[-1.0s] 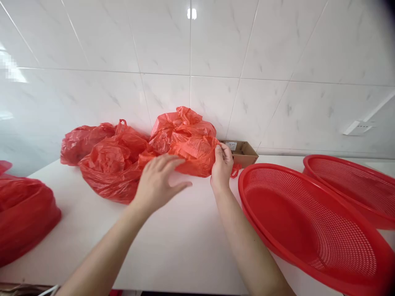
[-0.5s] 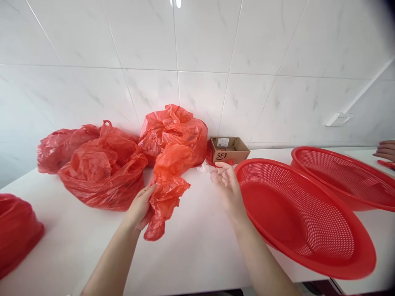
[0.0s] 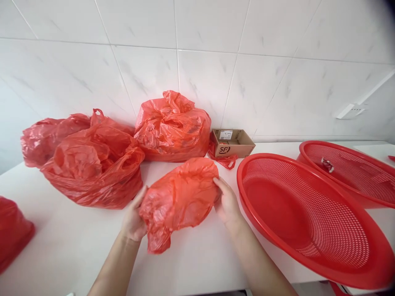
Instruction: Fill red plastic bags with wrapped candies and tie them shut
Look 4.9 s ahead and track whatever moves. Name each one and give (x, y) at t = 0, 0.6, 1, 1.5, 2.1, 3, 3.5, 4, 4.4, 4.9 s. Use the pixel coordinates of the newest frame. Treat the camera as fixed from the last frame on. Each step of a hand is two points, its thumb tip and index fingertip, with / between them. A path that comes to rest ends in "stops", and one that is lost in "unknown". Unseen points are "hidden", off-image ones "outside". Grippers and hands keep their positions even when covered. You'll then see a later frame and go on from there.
red plastic bag: (179, 200) (192, 182) (186, 189) (182, 209) (193, 205) (249, 247) (275, 277) (312, 287) (265, 269) (210, 213)
red perforated plastic basket: (310, 219) (310, 219) (310, 219) (310, 219) (310, 219) (310, 219) (310, 219) (326, 182) (347, 170) (347, 170)
red perforated plastic basket: (352, 173) (352, 173) (352, 173) (352, 173) (352, 173) (356, 171) (368, 160) (389, 143) (250, 168) (291, 180)
left hand: (151, 186)/(160, 192) (176, 210)/(162, 187) (169, 193)/(167, 181) (140, 196)/(135, 196) (162, 204)/(165, 196) (223, 202)/(223, 216) (267, 262)/(273, 242) (296, 221)/(280, 186) (218, 241)/(228, 209) (189, 186)/(187, 189)
right hand: (214, 178)/(210, 175) (223, 173)/(223, 180) (196, 196)/(191, 198) (208, 226)/(201, 209) (201, 261)/(187, 233) (360, 192)/(368, 192) unknown

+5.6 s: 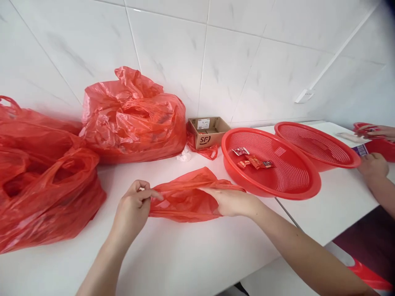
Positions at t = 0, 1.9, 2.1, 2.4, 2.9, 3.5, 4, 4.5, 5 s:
red plastic bag: (188, 200) hidden (192, 201) (190, 210) (191, 205) (193, 208) (190, 208) (190, 213) (192, 208)
small orange-red wrapped candy: (243, 164) hidden (239, 160) (192, 199) (191, 204) (191, 204) (191, 204) (191, 204) hidden
small red and gold wrapped candy: (256, 162) (256, 162) (256, 162) (256, 162) (251, 161) (181, 208) stops
flat red candy packet: (251, 159) (251, 159) (251, 159) (251, 159) hidden hidden (259, 157) (203, 206) (203, 205)
right hand: (221, 208)/(199, 187) (240, 165)/(237, 162) (238, 161)/(237, 159) (197, 190)/(191, 186) (252, 166)/(250, 165) (216, 152)/(214, 144) (259, 163)/(253, 157) (201, 195)/(190, 181) (263, 177)/(263, 172)

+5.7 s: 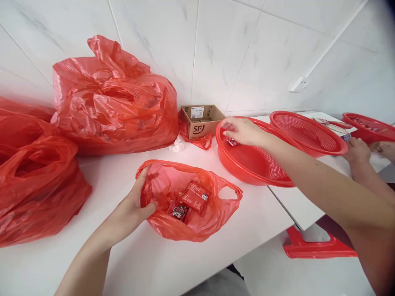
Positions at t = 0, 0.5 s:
right hand: (225, 137)/(222, 132) (235, 139)/(236, 138)

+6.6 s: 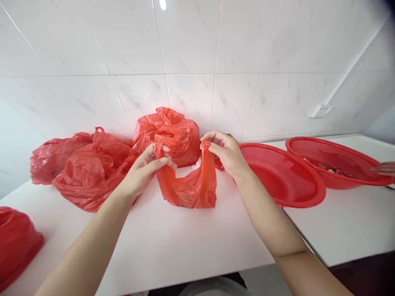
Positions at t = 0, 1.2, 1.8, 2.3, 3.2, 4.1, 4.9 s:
red plastic bag: (188, 185) (181, 195) (187, 200) (185, 189) (188, 197) (187, 199) (184, 197)
left hand: (167, 158)/(169, 152) (182, 179)/(184, 182) (170, 177)/(176, 175) (177, 192)/(182, 190) (179, 195)/(180, 191) (173, 209)/(173, 219) (181, 178)/(182, 186)
right hand: (205, 145)/(202, 142) (184, 169)/(176, 164) (195, 168)/(196, 175) (194, 170)/(193, 172) (198, 180)/(197, 181) (205, 174)/(205, 176) (187, 171)/(186, 169)

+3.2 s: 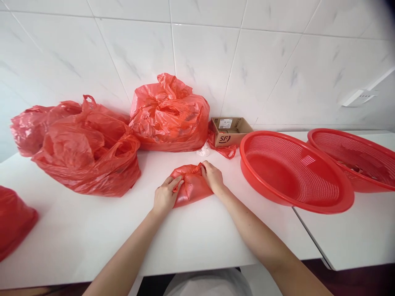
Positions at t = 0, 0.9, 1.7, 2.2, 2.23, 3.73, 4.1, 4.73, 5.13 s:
red plastic bag: (190, 184) (190, 188) (188, 188) (180, 181) (180, 181) hidden hidden hidden hidden
left hand: (180, 182)/(182, 178) (174, 202)/(174, 212) (185, 167)/(186, 175) (180, 181)/(173, 177) (179, 181)/(173, 176) unknown
right hand: (202, 167)/(201, 168) (210, 161)/(210, 163) (193, 159)/(191, 156) (190, 173)/(182, 166) (189, 173)/(180, 166) (198, 186)/(198, 191) (200, 192)/(201, 198) (197, 193)/(198, 199) (197, 195)/(197, 200)

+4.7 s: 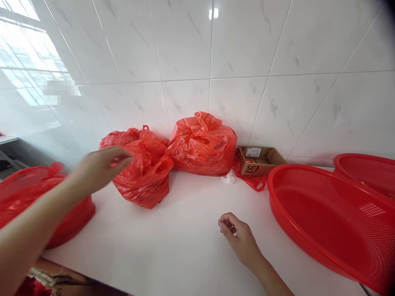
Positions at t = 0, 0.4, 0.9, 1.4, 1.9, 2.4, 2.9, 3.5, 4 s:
red plastic bag: hidden (136, 155) (116, 98) (232, 189) (206, 207) (236, 212) (226, 204) (229, 198) (229, 239)
right hand: (220, 222)/(221, 229) (220, 224)/(220, 230) (222, 218)/(221, 223) (244, 198)/(243, 198) (250, 202)/(250, 212) (269, 199)/(271, 203) (251, 208)/(256, 212) (284, 210)/(287, 204) (252, 218)/(239, 194)

